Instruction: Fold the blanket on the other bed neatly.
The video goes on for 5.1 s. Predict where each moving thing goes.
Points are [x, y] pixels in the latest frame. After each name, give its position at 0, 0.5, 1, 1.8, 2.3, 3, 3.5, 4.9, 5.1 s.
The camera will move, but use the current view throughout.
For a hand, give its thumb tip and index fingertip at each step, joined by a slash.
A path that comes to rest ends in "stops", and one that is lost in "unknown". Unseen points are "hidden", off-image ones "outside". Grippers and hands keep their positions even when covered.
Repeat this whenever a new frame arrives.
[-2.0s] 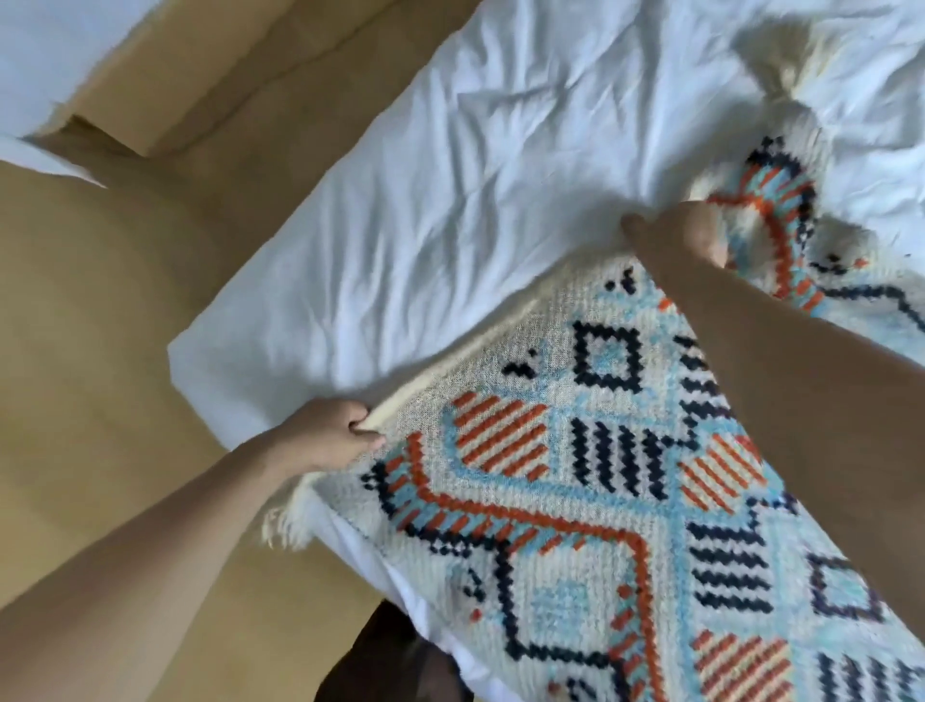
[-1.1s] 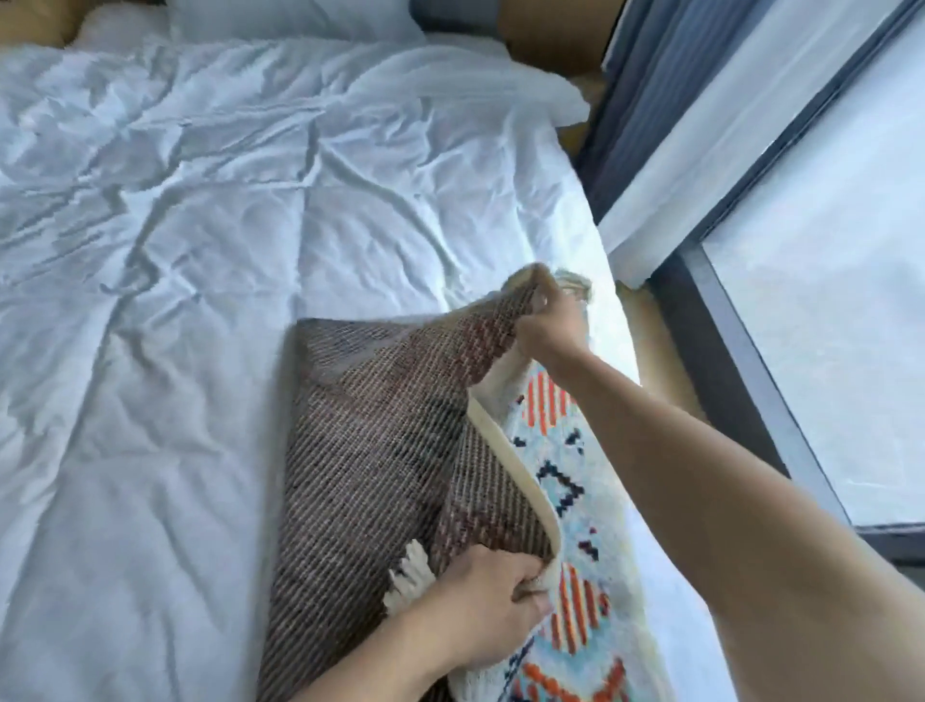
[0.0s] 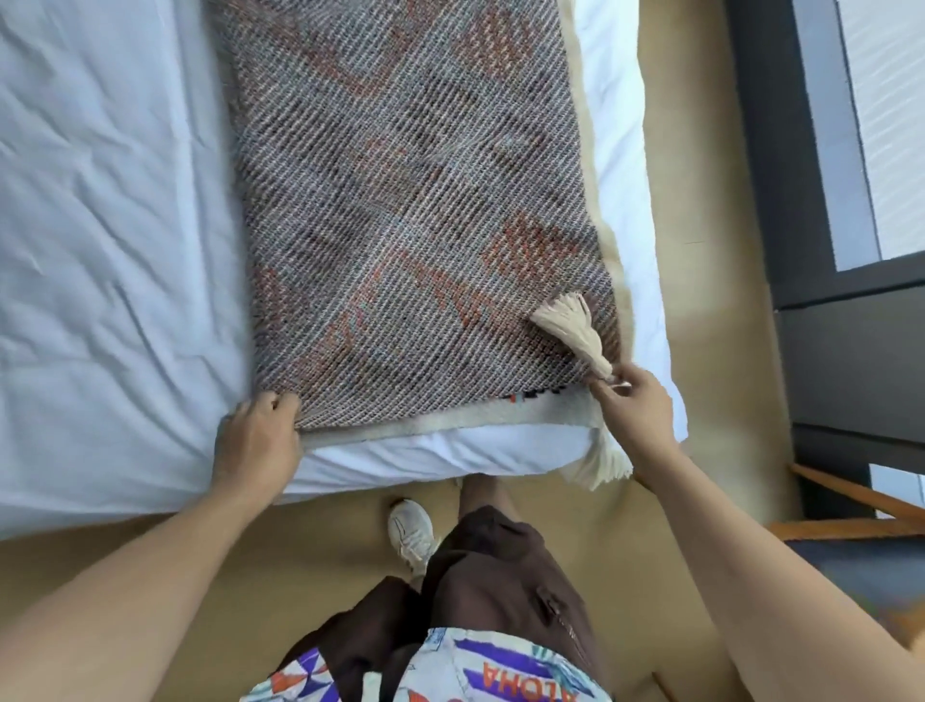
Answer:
patterned knitted blanket with tassels: [426, 210] [394, 258] [398, 220] [412, 131] [412, 179] [393, 227] [323, 307] [398, 111] [396, 227]
left hand: [280, 448]/[286, 429] [193, 500]/[211, 482] [296, 392]/[289, 394] [359, 17]/outside [302, 162]/[270, 142] [246, 436]/[242, 451] [79, 415]/[76, 396] [234, 188]/[235, 230] [224, 296]/[216, 324]
right hand: [590, 376]/[593, 386] [620, 513]/[621, 475] [572, 410]/[568, 400] outside [547, 141]/[570, 163] [585, 448]/[591, 478] [702, 419]/[679, 389] [558, 179]/[558, 185] [566, 296]/[569, 308]

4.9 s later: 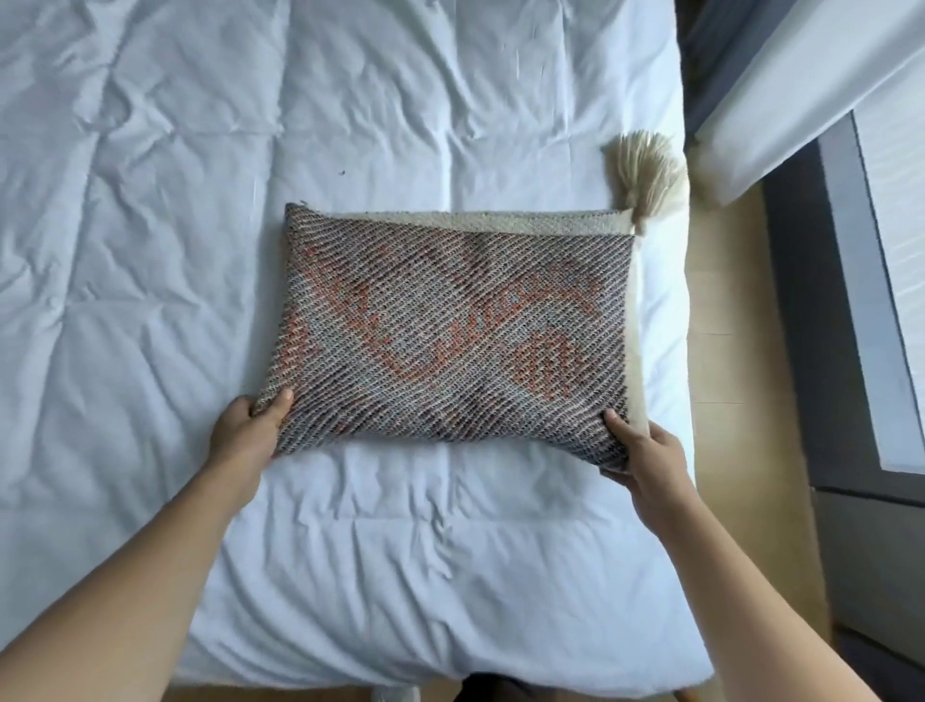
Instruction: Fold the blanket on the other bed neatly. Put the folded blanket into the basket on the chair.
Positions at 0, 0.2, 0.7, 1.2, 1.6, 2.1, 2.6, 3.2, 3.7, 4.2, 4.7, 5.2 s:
patterned knitted blanket with tassels: [455, 330] [438, 447] [437, 616] [560, 590] [549, 573] [516, 511] [475, 489] [473, 491] [567, 610] outside hidden outside
left hand: [288, 386]/[280, 410] [256, 502]/[242, 521] outside/[295, 662] [551, 691]/[548, 635] [593, 489]/[559, 413] [460, 426]/[435, 408] [458, 495]/[435, 430] [412, 470]/[356, 455] [476, 567]/[448, 459] outside unknown
right hand: [604, 416]/[603, 418] [604, 545]/[606, 552] [469, 676]/[512, 623] [615, 573]/[629, 552] outside [605, 569]/[621, 547] [499, 509]/[531, 455] [558, 489]/[573, 489] [723, 682]/[721, 634] unknown

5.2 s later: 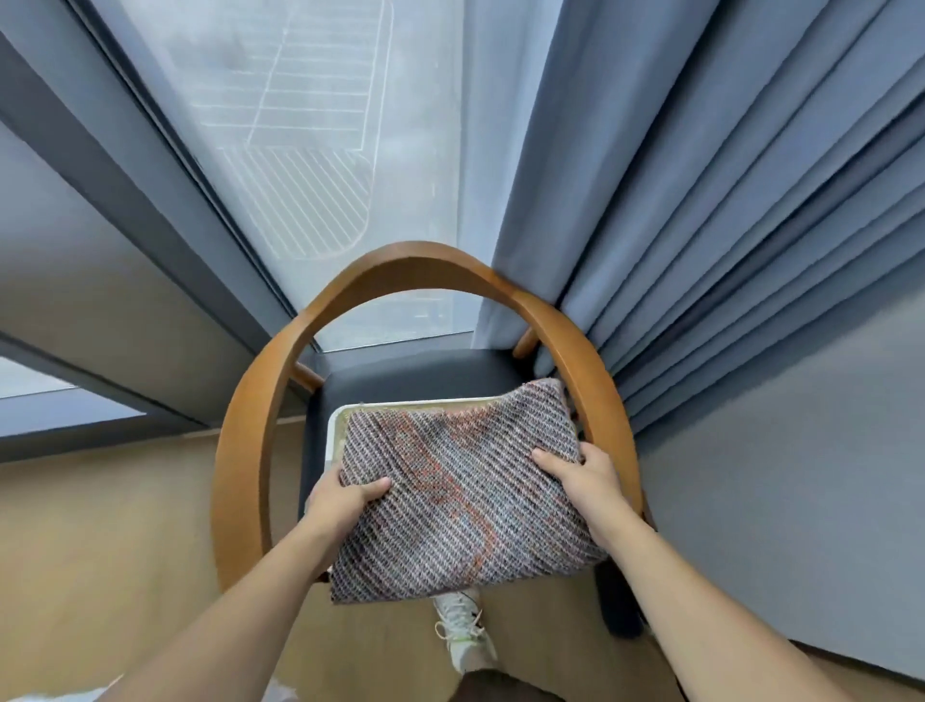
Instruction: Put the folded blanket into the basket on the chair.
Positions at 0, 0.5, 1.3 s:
patterned knitted blanket with tassels: [462, 495] [435, 471] [440, 474]
left hand: [392, 482]/[371, 467] [392, 470]/[361, 426] [420, 475]/[400, 435]
right hand: [530, 453]/[541, 448] [485, 457]/[516, 429] [458, 475]/[477, 433]

